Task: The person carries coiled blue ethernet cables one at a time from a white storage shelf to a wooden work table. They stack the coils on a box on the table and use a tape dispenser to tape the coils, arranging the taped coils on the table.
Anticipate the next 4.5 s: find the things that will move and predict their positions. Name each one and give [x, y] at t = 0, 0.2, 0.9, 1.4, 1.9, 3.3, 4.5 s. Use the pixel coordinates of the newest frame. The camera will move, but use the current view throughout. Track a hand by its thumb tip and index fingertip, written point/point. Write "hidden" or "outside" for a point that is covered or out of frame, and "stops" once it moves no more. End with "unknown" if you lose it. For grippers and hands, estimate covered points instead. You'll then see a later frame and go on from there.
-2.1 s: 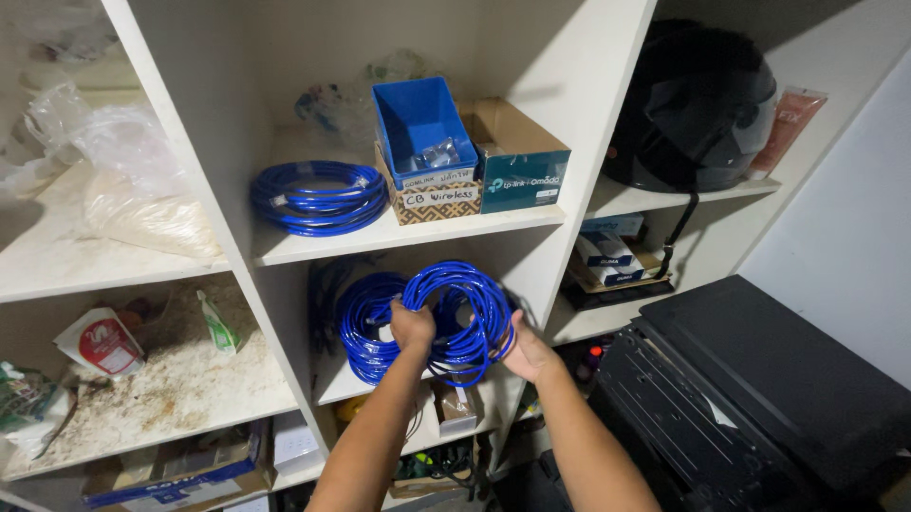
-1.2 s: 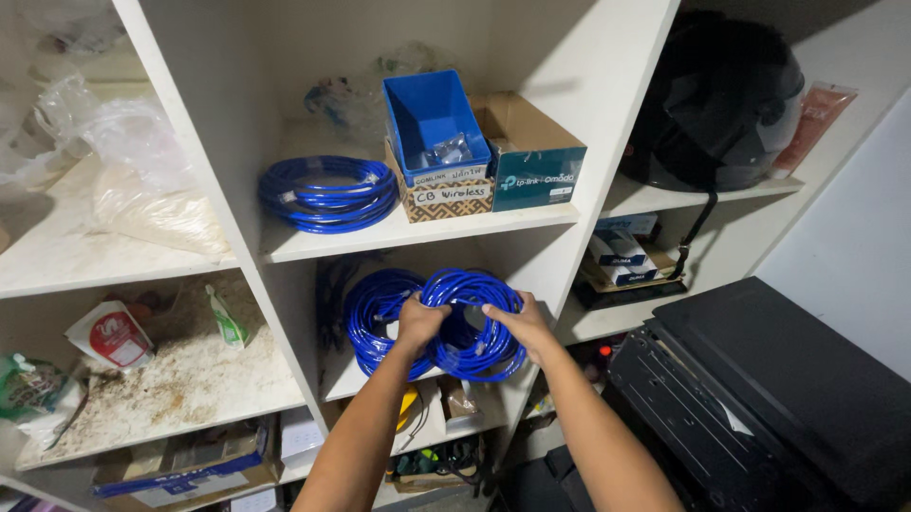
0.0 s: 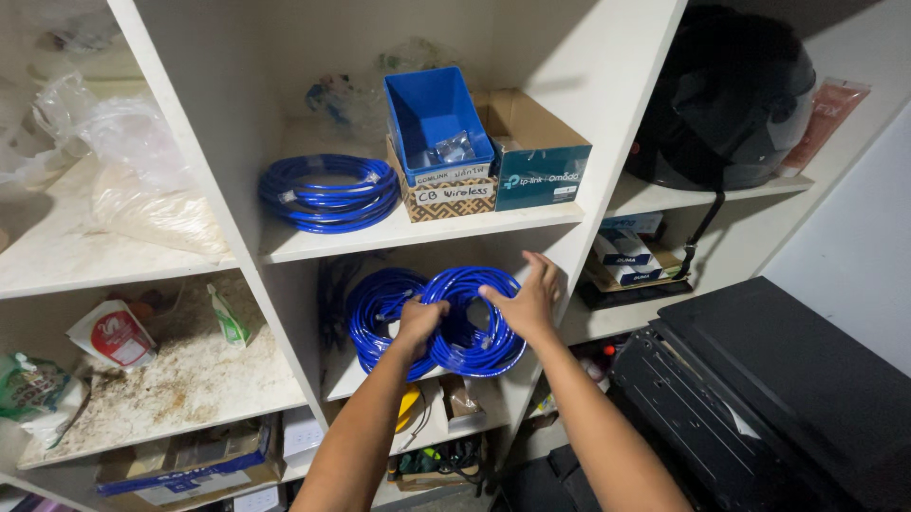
coiled blue ethernet cable: [473, 321] [474, 317] [480, 318] [491, 321] [481, 315] [486, 313] [490, 311]
left hand: [447, 308]/[436, 297] [447, 305]/[442, 298] [458, 305]/[441, 290] [474, 315]/[467, 332] [468, 290]/[445, 309] [427, 367]/[411, 304] [422, 376]/[414, 317]
right hand: [484, 292]/[528, 254] [489, 302]/[530, 269] [493, 304]/[495, 303] [502, 313]/[503, 316] [486, 284]/[510, 257] [439, 336]/[454, 288] [451, 344]/[456, 284]

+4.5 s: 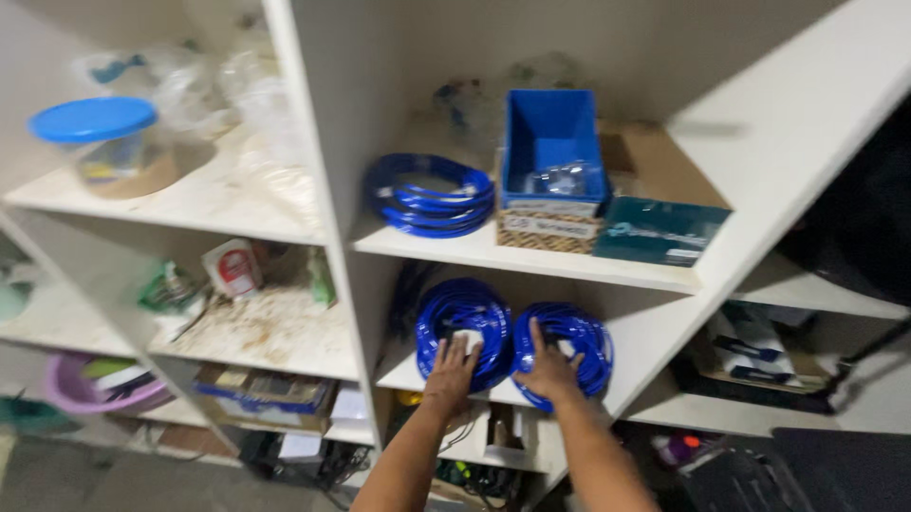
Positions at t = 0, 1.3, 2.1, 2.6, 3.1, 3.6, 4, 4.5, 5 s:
left hand: [474, 397]/[482, 335] outside outside outside outside outside outside outside outside
right hand: [512, 375]/[535, 315] outside outside outside outside outside outside outside outside

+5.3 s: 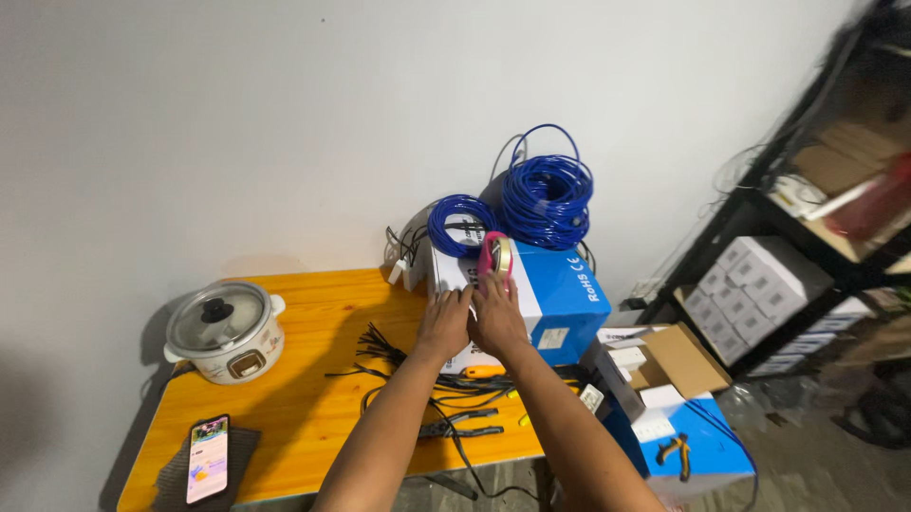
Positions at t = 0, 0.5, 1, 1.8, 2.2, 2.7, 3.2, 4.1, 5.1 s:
coiled blue ethernet cable: [461, 226] [461, 226] [466, 227] [467, 190] [452, 167] [436, 201] [439, 233] [465, 230] [574, 240]
left hand: [462, 320]/[469, 288] [451, 258]/[438, 240] [461, 242]/[420, 244] [464, 212]/[437, 201] [438, 188]/[414, 174] [413, 209]/[397, 213] [425, 247]/[428, 246] [435, 220]/[437, 205] [549, 223]/[546, 225]
right hand: [467, 315]/[471, 287] [479, 261]/[490, 236] [488, 261]/[494, 251] [480, 247]/[493, 246] [487, 214]/[488, 224] [456, 223]/[457, 220] [480, 211]/[466, 217] [507, 203]/[493, 217] [597, 240]/[605, 245]

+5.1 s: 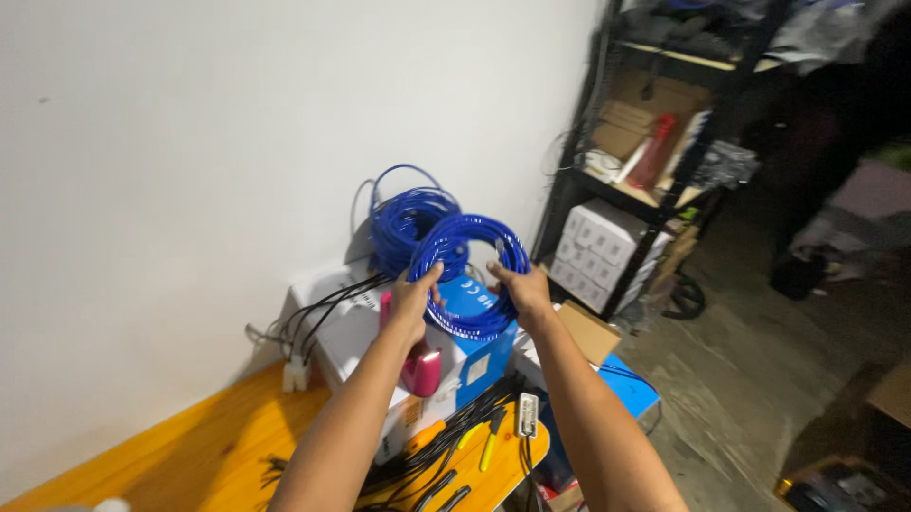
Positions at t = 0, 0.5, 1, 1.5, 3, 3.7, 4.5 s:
coiled blue ethernet cable: [470, 276] [544, 320] [691, 390] outside hidden hidden hidden
left hand: [440, 267]/[435, 269] [520, 295]/[512, 295] [676, 365]/[667, 375] outside unknown
right hand: [490, 268]/[498, 270] [569, 316]/[578, 313] [698, 411]/[705, 410] outside unknown

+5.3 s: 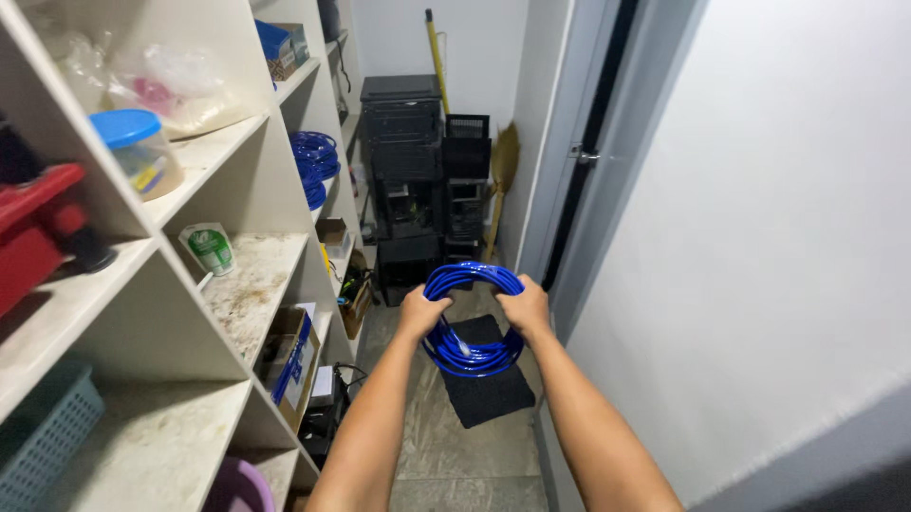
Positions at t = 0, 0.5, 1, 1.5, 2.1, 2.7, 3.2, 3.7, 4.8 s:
coiled blue ethernet cable: [474, 320] [445, 261] [411, 213] [381, 175] [314, 166] [291, 164] [289, 172] [282, 167] [277, 170]
left hand: [449, 299]/[443, 293] [424, 241]/[419, 236] [389, 193]/[386, 192] [357, 170]/[353, 170] [296, 159]/[273, 168] [275, 156]/[262, 152] [266, 159]/[255, 162] [275, 166]/[252, 165] [295, 200]/[250, 197]
right hand: [496, 291]/[508, 289] [462, 237]/[469, 234] [426, 196]/[435, 194] [396, 163]/[399, 168] [325, 148]/[331, 142] [283, 147]/[279, 141] [278, 165]/[272, 158] [277, 166]/[263, 160] [253, 173]/[251, 170]

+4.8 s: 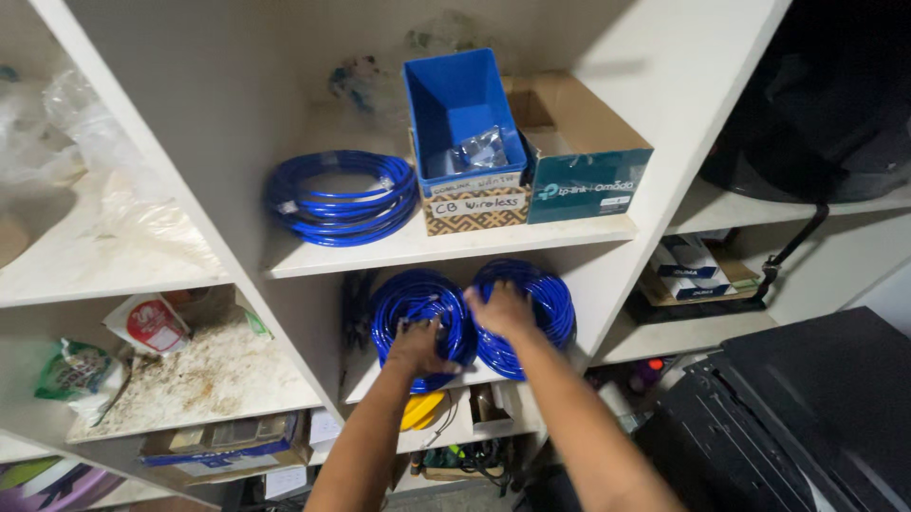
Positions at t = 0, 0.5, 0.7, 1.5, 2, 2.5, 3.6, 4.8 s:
left hand: [459, 368]/[440, 310] [439, 378]/[443, 333] [439, 380]/[442, 334] [447, 371]/[412, 303] [443, 368]/[412, 307] [421, 396]/[404, 345] outside outside
right hand: [475, 292]/[502, 281] [468, 321]/[493, 307] [468, 321]/[491, 308] [471, 297]/[500, 265] [469, 301]/[499, 270] [464, 295]/[493, 268] outside outside

